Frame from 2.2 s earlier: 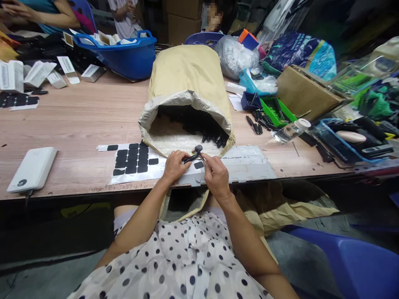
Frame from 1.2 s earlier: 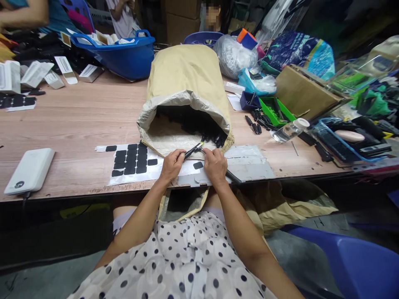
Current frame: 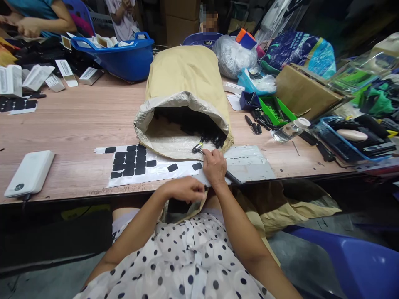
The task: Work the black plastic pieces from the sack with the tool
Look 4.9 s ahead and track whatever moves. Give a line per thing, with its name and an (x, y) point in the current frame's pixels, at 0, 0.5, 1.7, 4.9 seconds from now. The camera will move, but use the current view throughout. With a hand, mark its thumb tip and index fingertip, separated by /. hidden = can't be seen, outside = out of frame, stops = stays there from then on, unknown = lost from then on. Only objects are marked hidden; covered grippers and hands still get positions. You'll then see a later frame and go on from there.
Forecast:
left hand: (203, 196)/(200, 202) (185, 136)/(186, 134) (186, 163)/(187, 161) (97, 94)/(58, 74)

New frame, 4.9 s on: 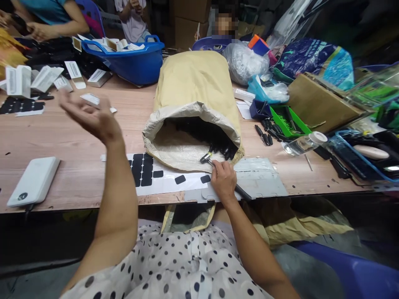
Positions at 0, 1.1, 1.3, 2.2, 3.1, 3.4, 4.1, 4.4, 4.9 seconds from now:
small hammer with black grip: (223, 174) (221, 172) (222, 173) (215, 187) (224, 174) stops
left hand: (107, 99)/(70, 79) (192, 177)/(190, 173) (194, 175)/(193, 172) (195, 175)/(196, 172) (195, 177)/(196, 176) (186, 218)/(190, 219) (201, 148)/(200, 149) (188, 143)/(190, 142) (197, 175)/(198, 172)
right hand: (215, 168)/(211, 162) (213, 165)/(209, 159) (216, 164)/(211, 157) (212, 183)/(205, 172) (217, 166)/(213, 158) stops

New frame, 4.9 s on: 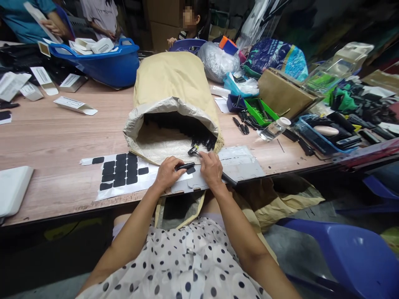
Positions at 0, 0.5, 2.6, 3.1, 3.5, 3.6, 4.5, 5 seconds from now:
small hammer with black grip: (210, 164) (204, 175) (209, 165) stops
right hand: (203, 158)/(198, 153) (201, 173)/(194, 164) (201, 158)/(197, 152) stops

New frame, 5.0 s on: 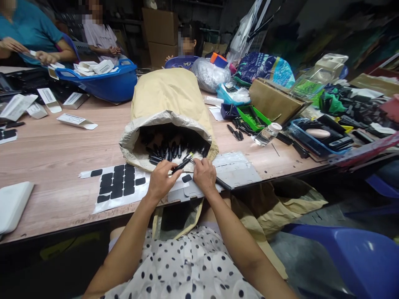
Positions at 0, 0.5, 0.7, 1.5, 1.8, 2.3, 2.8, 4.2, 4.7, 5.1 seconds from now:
small hammer with black grip: (204, 172) (208, 173) (202, 185) (198, 193) (207, 173) (207, 173) (206, 174) (201, 186) (199, 189) (207, 172)
black plastic piece: (179, 167) (177, 178) (177, 178) (178, 179) (178, 178) (191, 215) hidden hidden hidden hidden
left hand: (180, 170)/(178, 168) (175, 181)/(175, 177) (176, 180)/(178, 177) (177, 181)/(178, 179) (176, 181)/(178, 178) (186, 215)/(188, 217) (184, 216)/(184, 220) (181, 181)/(181, 178) stops
right hand: (196, 166)/(193, 160) (199, 166)/(195, 159) (196, 179)/(188, 170) (190, 185)/(180, 176) (198, 166)/(192, 161) (198, 167)/(193, 162) (196, 167)/(192, 162) (196, 180)/(188, 173) (192, 182)/(183, 175) (198, 166)/(192, 161)

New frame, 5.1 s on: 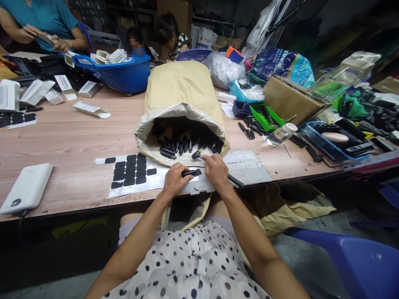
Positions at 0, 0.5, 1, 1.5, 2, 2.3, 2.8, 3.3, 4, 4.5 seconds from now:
small hammer with black grip: (215, 168) (212, 168) (212, 169) (211, 169) (210, 169) (211, 169) (212, 168) (211, 174) (205, 176) (213, 167)
black plastic piece: (190, 173) (202, 196) hidden hidden hidden hidden hidden hidden hidden hidden
black plastic piece: hidden hidden hidden hidden (167, 151) (167, 150) (184, 166) stops
left hand: (190, 175)/(189, 173) (198, 198)/(200, 199) (186, 211)/(188, 212) (171, 150)/(176, 148) (166, 152)/(166, 151) (165, 151)/(167, 150) (182, 168)/(184, 164) (184, 168)/(186, 165) (185, 168)/(187, 165) (186, 170)/(188, 167)
right hand: (206, 161)/(200, 157) (204, 162)/(200, 157) (203, 162)/(200, 157) (203, 162)/(199, 157) (202, 162)/(199, 157) (202, 162)/(199, 157) (203, 161)/(199, 155) (205, 168)/(198, 160) (199, 169)/(192, 161) (205, 160)/(200, 155)

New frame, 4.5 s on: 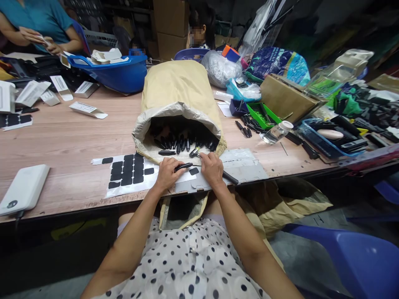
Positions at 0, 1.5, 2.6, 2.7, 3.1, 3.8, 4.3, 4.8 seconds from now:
small hammer with black grip: (211, 166) (211, 166) (202, 180) (204, 172) (211, 166) stops
black plastic piece: (167, 153) (185, 167) (182, 168) (185, 167) (186, 168) (189, 204) hidden hidden
left hand: (185, 169)/(186, 167) (181, 168)/(183, 165) (183, 171)/(184, 164) (183, 171)/(184, 164) (183, 173)/(184, 166) (186, 207)/(186, 207) (187, 209)/(189, 212) (157, 147)/(160, 140)
right hand: (203, 159)/(199, 154) (203, 159)/(198, 154) (196, 171)/(188, 164) (199, 166)/(191, 158) (203, 160)/(198, 155) stops

